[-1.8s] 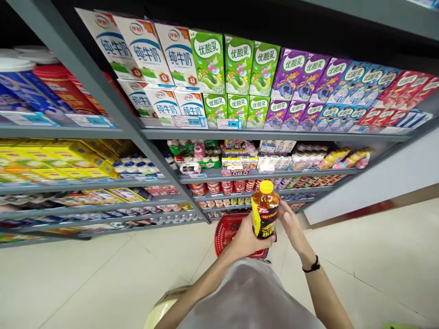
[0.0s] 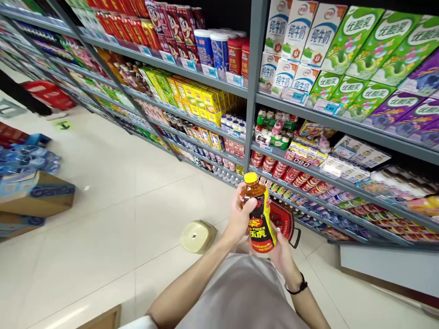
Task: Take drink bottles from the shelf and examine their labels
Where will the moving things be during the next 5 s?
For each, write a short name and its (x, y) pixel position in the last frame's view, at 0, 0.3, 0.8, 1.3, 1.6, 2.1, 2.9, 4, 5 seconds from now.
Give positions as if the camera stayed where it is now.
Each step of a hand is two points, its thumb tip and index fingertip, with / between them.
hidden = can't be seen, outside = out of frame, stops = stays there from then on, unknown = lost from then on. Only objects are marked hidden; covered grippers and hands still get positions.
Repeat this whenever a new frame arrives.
yellow-capped Hi-Tiger energy drink bottle: (259, 217) (241, 212) (268, 221) (299, 226) (285, 220) (256, 216) (291, 225) (283, 158) (347, 183)
left hand: (257, 199)/(253, 184) (231, 203)/(246, 185) (267, 223)/(269, 194) (319, 249)/(307, 209) (301, 243)/(292, 205) (259, 232)/(260, 199) (304, 247)/(296, 209) (277, 172)/(273, 139) (350, 196)/(339, 160)
right hand: (276, 231)/(255, 222) (250, 237)/(245, 221) (262, 244)/(289, 240) (295, 254)/(304, 235) (329, 242)/(329, 251) (262, 228)/(259, 226) (297, 239)/(278, 237) (292, 185)/(289, 172) (350, 205)/(329, 194)

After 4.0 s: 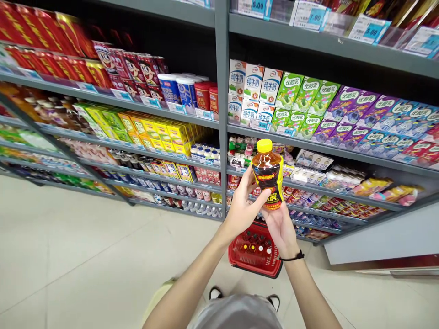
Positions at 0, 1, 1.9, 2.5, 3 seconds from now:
yellow-capped Hi-Tiger energy drink bottle: (268, 177) (319, 186) (354, 191) (341, 186) (340, 174)
left hand: (270, 191)/(258, 163) (324, 196)/(308, 170) (369, 202)/(350, 175) (354, 196)/(334, 168) (351, 180)/(327, 155)
right hand: (281, 199)/(274, 188) (325, 202)/(308, 198) (357, 204)/(339, 200) (346, 206)/(328, 201) (354, 198)/(364, 180)

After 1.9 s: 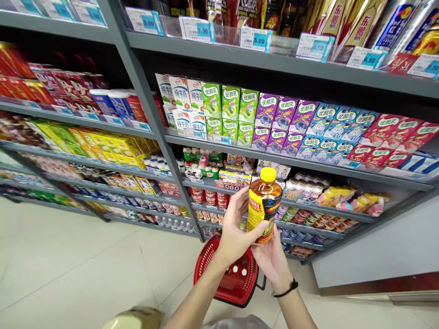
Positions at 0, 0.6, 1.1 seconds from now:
yellow-capped Hi-Tiger energy drink bottle: (263, 207) (238, 202) (225, 189)
left hand: (267, 222)/(249, 189) (236, 215)/(223, 181) (210, 196)/(212, 167)
right hand: (271, 223)/(259, 218) (244, 226)/(234, 220) (244, 218)/(264, 194)

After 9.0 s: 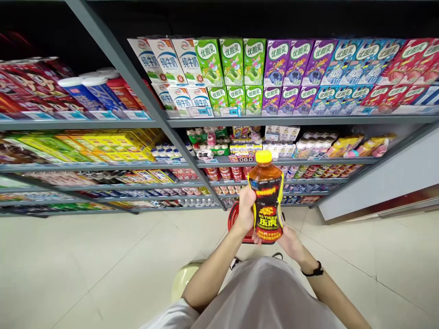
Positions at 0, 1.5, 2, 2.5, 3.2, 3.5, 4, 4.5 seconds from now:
yellow-capped Hi-Tiger energy drink bottle: (266, 198) (257, 200) (262, 192) (263, 186) (266, 185) (258, 185) (258, 185) (258, 179)
left hand: (248, 191)/(264, 188) (238, 179)/(244, 178) (249, 179)/(249, 162) (251, 181)/(247, 161) (254, 191)/(248, 163) (250, 187)/(242, 160) (253, 180)/(240, 161) (247, 178)/(235, 156)

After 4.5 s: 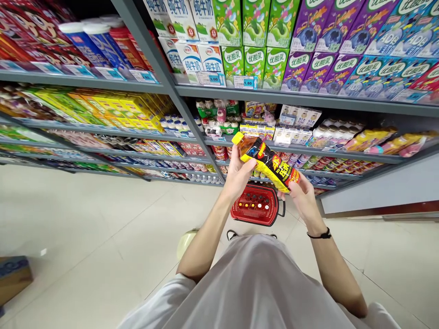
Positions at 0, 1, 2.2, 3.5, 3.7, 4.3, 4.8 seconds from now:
yellow-capped Hi-Tiger energy drink bottle: (268, 163) (269, 169) (270, 173) (204, 173) (205, 178) (245, 177) (272, 176)
left hand: (256, 159)/(245, 134) (246, 158)/(250, 141) (238, 159)/(251, 152) (173, 162)/(198, 168) (171, 163)/(201, 159) (220, 157)/(239, 160) (250, 157)/(262, 156)
right hand: (287, 182)/(285, 174) (300, 175)/(288, 181) (297, 186)/(291, 184) (219, 195)/(234, 172) (220, 199)/(237, 184) (256, 200)/(273, 172) (289, 198)/(298, 178)

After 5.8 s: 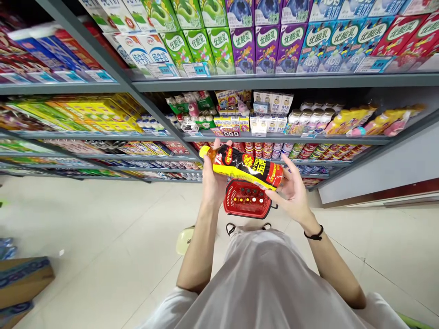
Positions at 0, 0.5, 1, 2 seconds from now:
yellow-capped Hi-Tiger energy drink bottle: (243, 165) (234, 164) (180, 160) (240, 190)
left hand: (204, 151)/(221, 139) (204, 150)/(217, 132) (141, 153)/(164, 130) (222, 183)/(219, 192)
right hand: (266, 192)/(282, 153) (249, 195)/(270, 158) (197, 190)/(216, 168) (262, 186)/(252, 198)

